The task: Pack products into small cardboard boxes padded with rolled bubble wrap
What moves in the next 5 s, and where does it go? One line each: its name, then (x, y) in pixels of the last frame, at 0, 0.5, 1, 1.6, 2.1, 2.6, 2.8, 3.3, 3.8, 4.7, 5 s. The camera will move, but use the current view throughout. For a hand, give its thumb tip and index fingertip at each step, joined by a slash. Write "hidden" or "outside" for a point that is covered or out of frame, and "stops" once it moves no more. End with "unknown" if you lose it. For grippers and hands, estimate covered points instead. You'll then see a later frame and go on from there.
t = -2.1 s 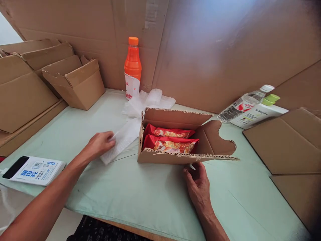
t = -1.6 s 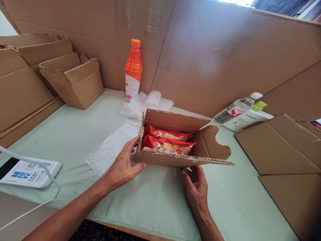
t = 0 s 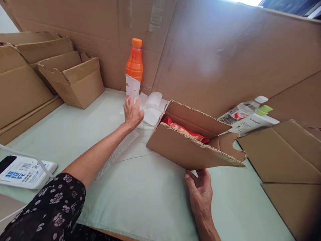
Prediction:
bubble wrap strip: (118, 150) (118, 150) (118, 150) (118, 150) (118, 150) (118, 150) (118, 150) (118, 150) (108, 145) (110, 196) (114, 207)
bubble wrap strip: (140, 104) (137, 107) (126, 132) (111, 171) (104, 165) (113, 190) (122, 177) (123, 179) (129, 143) stops
left hand: (140, 112)/(140, 101) (130, 102)/(133, 100) (121, 140)/(118, 133) (111, 175)/(111, 164) (104, 185)/(113, 165) (115, 210)/(123, 206) (115, 205)/(122, 203) (94, 163)/(97, 154) (95, 145)/(94, 146) (99, 208)/(102, 187) (104, 220)/(109, 195)
right hand: (187, 172)/(197, 161) (186, 172)/(196, 161) (193, 178)/(197, 170) (122, 166)/(122, 160) (121, 178)/(126, 165) (129, 160)/(134, 146) (139, 154)/(139, 142) (142, 158)/(137, 152) stops

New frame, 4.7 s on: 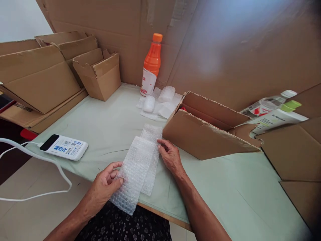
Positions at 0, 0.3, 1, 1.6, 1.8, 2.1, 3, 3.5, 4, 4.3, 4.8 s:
bubble wrap strip: (133, 174) (137, 184) (138, 173) (137, 172) (136, 173) (138, 174) (138, 161) (141, 159) (142, 158) (142, 156) (143, 152)
bubble wrap strip: (152, 144) (152, 144) (152, 144) (152, 144) (152, 144) (152, 144) (152, 144) (152, 144) (152, 144) (146, 134) (146, 136)
left hand: (129, 177)/(126, 166) (132, 189)/(131, 174) (133, 182)/(129, 165) (130, 177)/(128, 161) (128, 180)/(130, 167) (130, 181)/(131, 172) (125, 173)/(129, 165) (130, 165)/(133, 156) (126, 167)/(131, 156) (134, 175)/(141, 165) (133, 160)/(138, 152)
right hand: (159, 145)/(155, 141) (159, 145)/(155, 141) (156, 144)/(155, 134) (152, 150)/(148, 146) (156, 157)/(150, 152) (150, 202)/(140, 194) (147, 171)/(144, 163) (152, 186)/(146, 178) (150, 176)/(144, 174) (151, 172)/(146, 171) (154, 168)/(154, 155)

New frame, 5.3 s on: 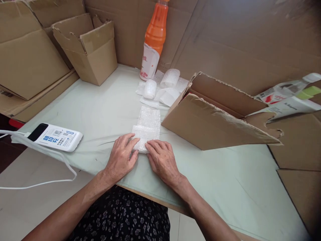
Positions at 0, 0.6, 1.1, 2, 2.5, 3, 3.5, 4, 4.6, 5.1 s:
bubble wrap strip: (144, 140) (146, 151) (145, 151) (144, 150) (144, 153) (147, 147) (146, 153) (146, 145) (139, 155) (141, 155)
bubble wrap strip: (149, 124) (150, 137) (151, 137) (150, 138) (149, 139) (149, 138) (148, 147) (146, 145) (139, 155) (141, 155)
left hand: (135, 149)/(140, 140) (137, 150)/(141, 146) (137, 146)/(141, 141) (135, 153)/(141, 145) (135, 155)/(141, 149) (138, 149)/(140, 144) (137, 149)/(138, 144) (132, 145)/(130, 134) (139, 154)/(135, 135) (143, 157)/(138, 136)
right hand: (150, 151)/(143, 146) (153, 155)/(149, 149) (151, 158)/(147, 150) (151, 157)/(146, 148) (151, 159)/(148, 151) (158, 158)/(154, 147) (157, 158)/(153, 150) (155, 153)/(152, 143) (144, 165)/(143, 153) (143, 164)/(143, 154)

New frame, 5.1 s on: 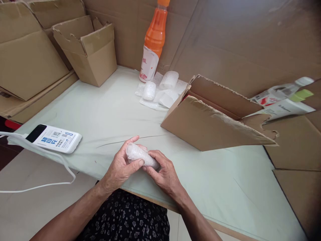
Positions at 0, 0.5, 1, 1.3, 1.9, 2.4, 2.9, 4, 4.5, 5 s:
open cardboard box with red snack packets: (212, 118) (212, 118) (212, 118) (212, 118) (212, 118) (212, 118) (212, 118) (218, 124) (218, 122) (209, 119)
bubble wrap strip: (141, 156) (143, 156) (140, 157) (149, 159) (153, 163) (150, 161) (166, 161) (204, 124) (200, 122) (219, 124)
bubble wrap strip: (141, 156) (143, 156) (140, 157) (149, 159) (153, 163) (150, 161) (166, 161) (204, 124) (200, 122) (219, 124)
left hand: (144, 158)/(138, 137) (142, 153)/(139, 136) (133, 144)/(133, 139) (137, 147)/(138, 145) (142, 150)/(143, 142) (139, 151)/(140, 140) (152, 145)/(153, 133) (183, 124)/(199, 124) (184, 122)/(199, 122) (188, 118)/(205, 103)
right hand: (144, 166)/(144, 155) (145, 168)/(145, 153) (143, 169)/(142, 160) (152, 163)/(156, 146) (159, 167)/(162, 145) (153, 164)/(155, 148) (171, 165)/(168, 155) (217, 127)/(216, 132) (210, 124)/(196, 123) (241, 126)/(225, 121)

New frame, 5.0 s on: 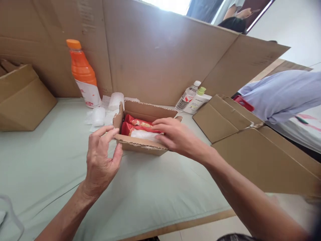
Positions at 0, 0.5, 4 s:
open cardboard box with red snack packets: (143, 131) (154, 129) (108, 169)
left hand: (117, 142)/(120, 129) (124, 141)/(115, 122) (86, 202)/(77, 197)
right hand: (157, 134)/(149, 132) (177, 151)/(180, 138) (155, 195)/(157, 153)

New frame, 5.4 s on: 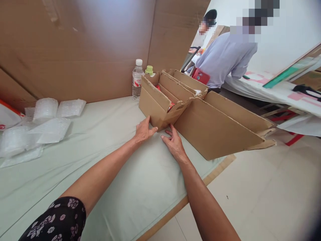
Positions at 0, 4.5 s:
open cardboard box with red snack packets: (163, 102) (121, 104)
right hand: (161, 135)/(168, 122) (100, 167)/(103, 156)

